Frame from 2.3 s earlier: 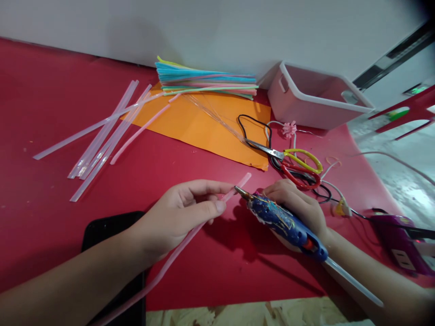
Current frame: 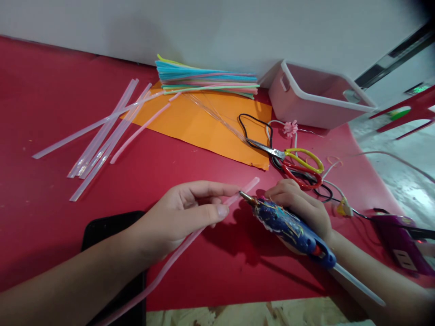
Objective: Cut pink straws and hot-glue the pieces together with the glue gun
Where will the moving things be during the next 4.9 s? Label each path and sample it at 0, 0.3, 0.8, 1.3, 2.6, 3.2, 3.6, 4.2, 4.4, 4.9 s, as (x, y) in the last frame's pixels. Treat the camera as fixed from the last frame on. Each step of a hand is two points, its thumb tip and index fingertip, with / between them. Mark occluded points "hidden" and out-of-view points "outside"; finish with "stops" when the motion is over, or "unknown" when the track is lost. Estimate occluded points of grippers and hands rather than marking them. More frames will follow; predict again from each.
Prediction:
blue hot glue gun: (291, 230) (292, 229) (294, 229) (295, 229) (297, 228) (303, 227) (289, 231) (285, 230) (287, 230) (290, 230)
left hand: (232, 211)/(240, 193) (233, 210)/(239, 193) (231, 210)/(240, 193) (229, 215)/(242, 193) (224, 220)/(245, 193) (235, 206)/(243, 190) (237, 204)/(237, 197) (236, 204)/(236, 191) (236, 204)/(237, 192) (233, 208)/(238, 192)
right hand: (272, 222)/(266, 212) (270, 219)/(267, 213) (268, 216)/(269, 212) (270, 215)/(268, 210) (268, 210)/(268, 209) (273, 211)/(274, 210) (267, 217)/(264, 212) stops

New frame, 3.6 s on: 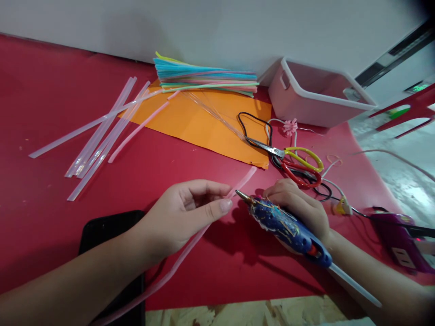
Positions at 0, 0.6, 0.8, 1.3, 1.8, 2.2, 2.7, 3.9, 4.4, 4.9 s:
blue hot glue gun: (288, 230) (284, 229) (286, 228) (290, 229) (291, 229) (293, 227) (295, 222) (246, 205) stops
long bent pink straw: (188, 249) (188, 250) (187, 249) (183, 247) (180, 248) (179, 248) (179, 248) (192, 264) (195, 277) (194, 282)
left hand: (236, 203)/(236, 196) (236, 204)/(235, 190) (235, 204)/(236, 191) (233, 207)/(237, 191) (227, 214)/(238, 191) (226, 219)/(240, 192) (229, 213)/(241, 190) (242, 233)/(218, 240) (254, 241)/(229, 222) (248, 237)/(244, 237)
right hand: (267, 216)/(264, 211) (267, 218)/(262, 211) (267, 217)/(264, 211) (268, 215)/(266, 210) (268, 215)/(268, 210) (268, 210)/(269, 208) (269, 207)/(269, 205) (259, 239)/(256, 221) (273, 213)/(273, 217) (261, 212)/(259, 218)

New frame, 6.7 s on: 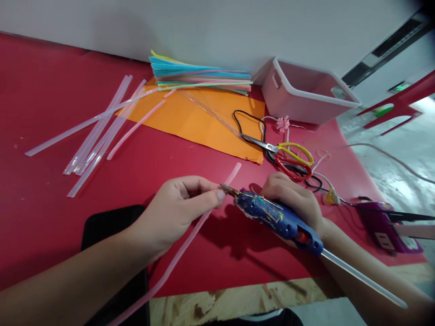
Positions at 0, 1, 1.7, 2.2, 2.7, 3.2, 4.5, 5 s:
blue hot glue gun: (276, 217) (281, 211) (286, 199) (279, 221) (276, 220) (277, 220) (281, 219) (281, 218)
right hand: (263, 220)/(260, 207) (266, 208)/(267, 200) (271, 204)/(273, 193) (268, 221)/(261, 207) (268, 228)/(261, 208) (275, 231)/(263, 207) (267, 217)/(264, 206) (267, 216)/(265, 206)

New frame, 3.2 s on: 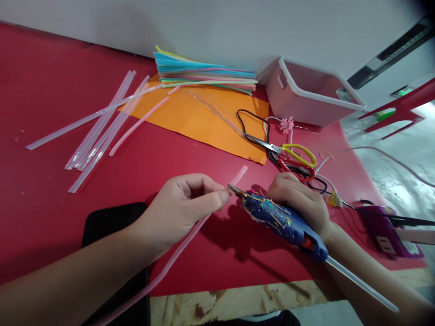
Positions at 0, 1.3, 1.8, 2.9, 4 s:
blue hot glue gun: (282, 222) (285, 221) (286, 220) (289, 217) (290, 214)
right hand: (279, 232)/(266, 207) (271, 219)/(267, 207) (270, 217)/(268, 207) (269, 211)/(270, 205) (270, 209)/(271, 204)

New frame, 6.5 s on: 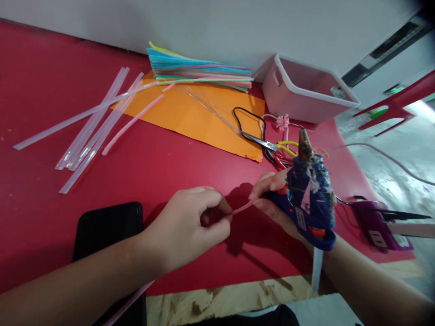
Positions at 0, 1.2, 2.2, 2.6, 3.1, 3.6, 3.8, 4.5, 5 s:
blue hot glue gun: (312, 195) (305, 206) (285, 219) (286, 219) (287, 219) (289, 215) (289, 214) (292, 211) (292, 210)
left hand: (221, 222)/(228, 227) (231, 199)/(228, 205) (231, 199)/(226, 204) (229, 199)/(225, 205) stops
right hand: (253, 202)/(270, 192) (258, 206)/(265, 200) (261, 211)/(263, 210) (261, 210)/(265, 210) (261, 207)/(265, 208) (264, 207)/(267, 206) (264, 207)/(268, 207) (266, 206)/(273, 207) (264, 204)/(270, 203)

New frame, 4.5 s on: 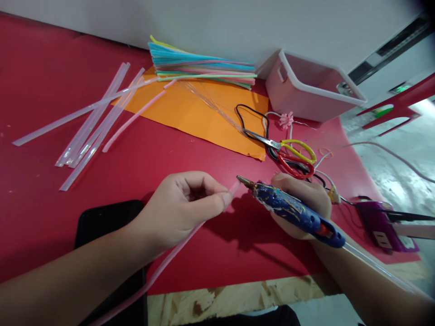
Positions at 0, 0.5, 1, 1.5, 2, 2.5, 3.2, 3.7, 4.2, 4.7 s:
blue hot glue gun: (296, 211) (297, 210) (292, 221) (291, 226) (290, 226) (291, 226) (291, 224) (292, 222) (294, 219) (295, 217)
right hand: (269, 205)/(276, 206) (267, 203)/(274, 203) (270, 202)/(270, 206) (272, 206)/(269, 207) (271, 205)/(267, 206) (271, 204)/(268, 206) (273, 203)/(269, 206) (272, 203)/(268, 204) (272, 201)/(270, 204) (273, 201)/(272, 202)

